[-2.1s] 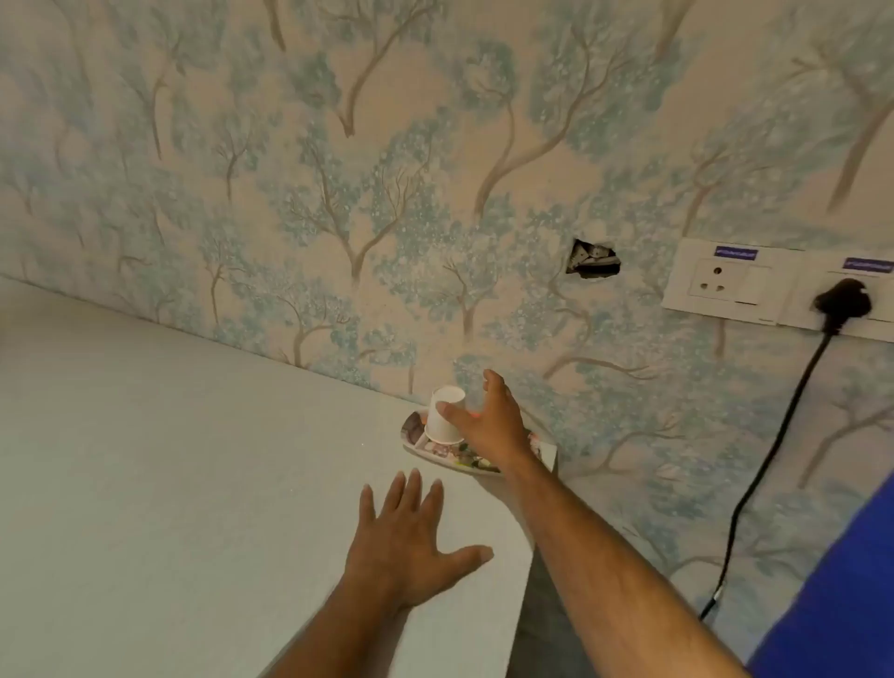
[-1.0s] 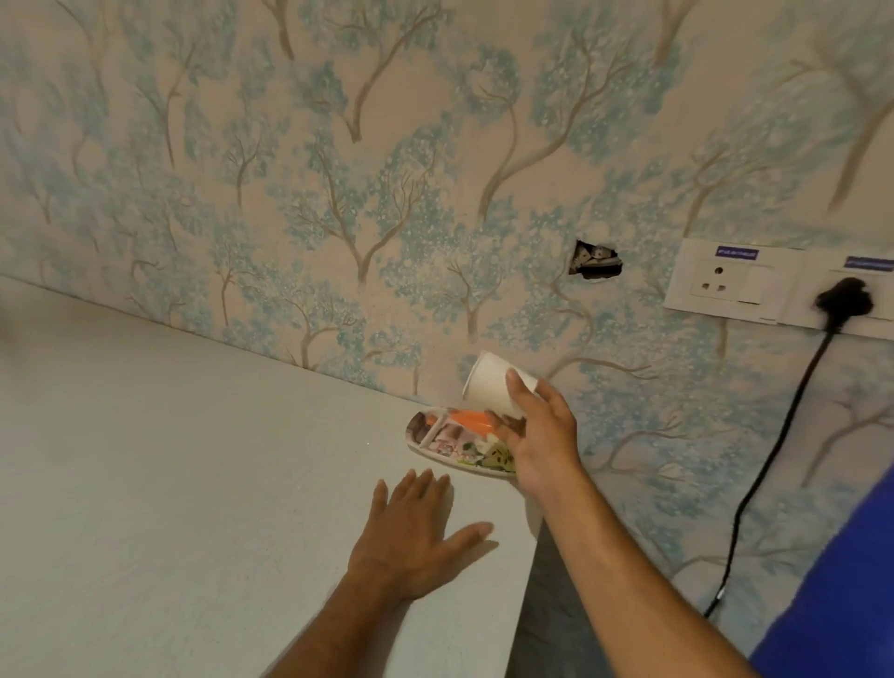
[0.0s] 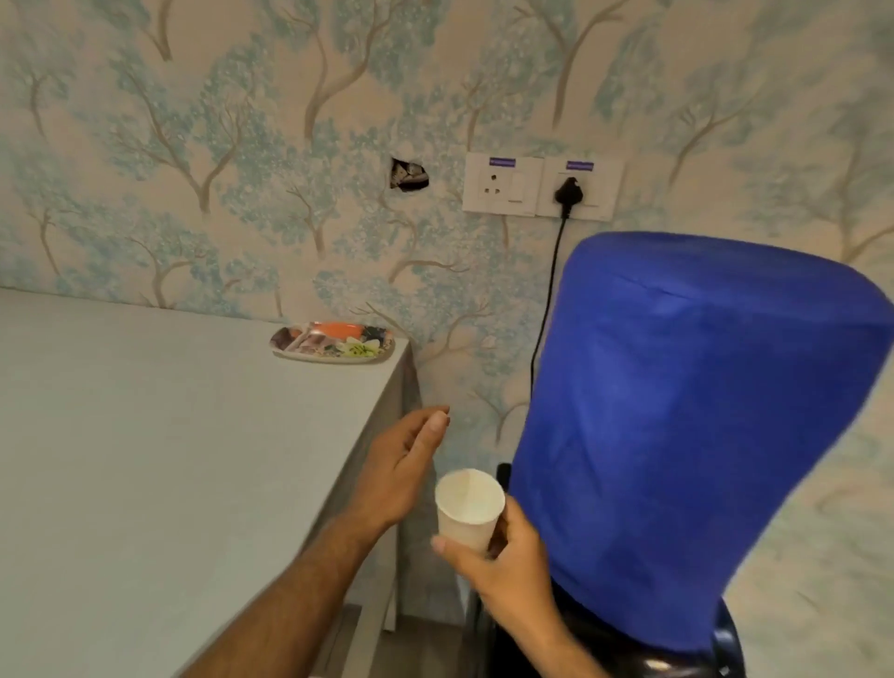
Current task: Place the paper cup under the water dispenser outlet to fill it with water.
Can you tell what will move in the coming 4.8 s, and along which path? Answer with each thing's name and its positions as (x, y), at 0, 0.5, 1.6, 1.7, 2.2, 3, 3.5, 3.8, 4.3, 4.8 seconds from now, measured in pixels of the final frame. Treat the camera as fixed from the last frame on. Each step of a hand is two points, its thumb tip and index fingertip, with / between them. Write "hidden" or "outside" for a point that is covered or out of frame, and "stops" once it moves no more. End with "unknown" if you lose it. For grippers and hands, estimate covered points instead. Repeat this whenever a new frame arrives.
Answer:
white paper cup: (469, 509) outside outside stops
left hand: (442, 415)/(457, 406) outside/(551, 591) (597, 636)/(544, 572) stops
right hand: (430, 549)/(469, 488) outside outside outside outside outside outside stops

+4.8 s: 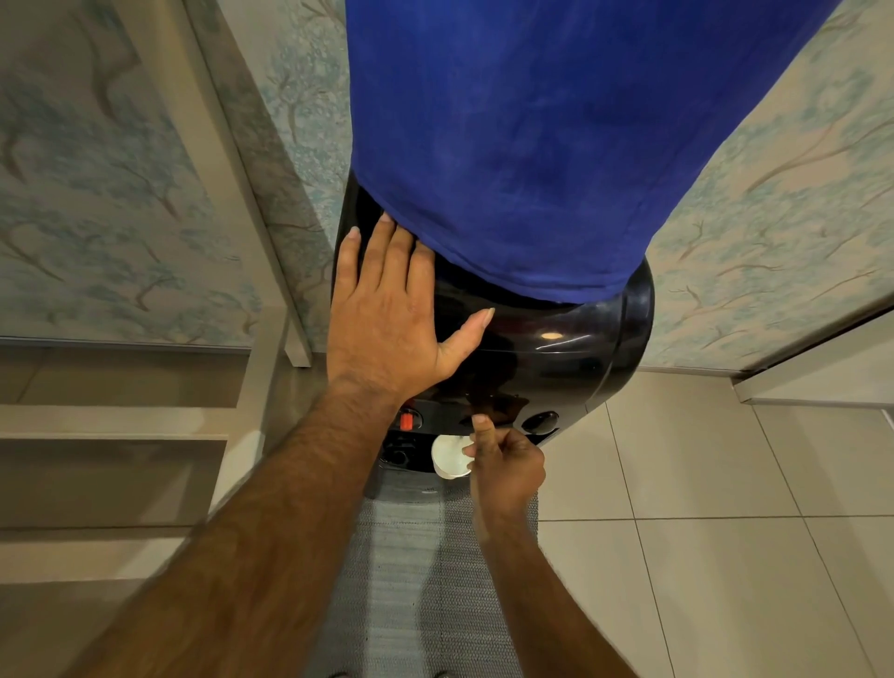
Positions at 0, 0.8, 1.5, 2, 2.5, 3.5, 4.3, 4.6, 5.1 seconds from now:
right hand: (478, 414)/(472, 444) (479, 413)/(475, 445) (479, 414)/(475, 443) (479, 414)/(476, 445) (478, 415)/(475, 445) (480, 413)/(477, 444) (486, 445)/(487, 454) (427, 479)/(485, 443) (422, 467)/(464, 441)

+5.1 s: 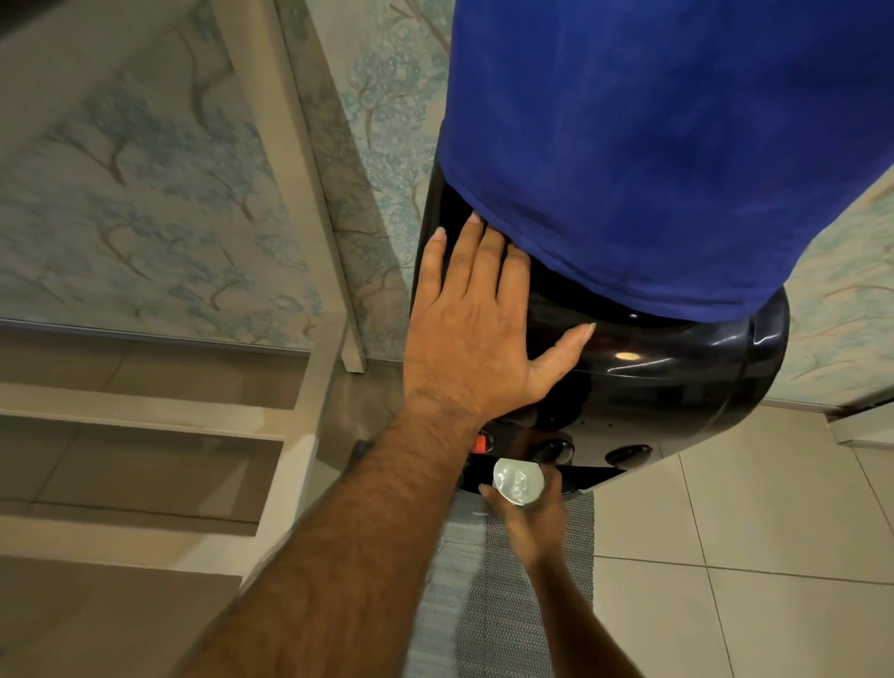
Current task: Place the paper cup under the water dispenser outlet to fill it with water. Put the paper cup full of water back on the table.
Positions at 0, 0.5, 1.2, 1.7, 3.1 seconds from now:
white paper cup: (518, 482) (531, 511) (616, 555) hidden hidden
left hand: (574, 315)/(504, 241) (574, 321)/(506, 241) (546, 389)/(456, 258) outside unknown
right hand: (483, 491)/(529, 466) (492, 527)/(535, 487) (488, 561)/(564, 456) outside unknown

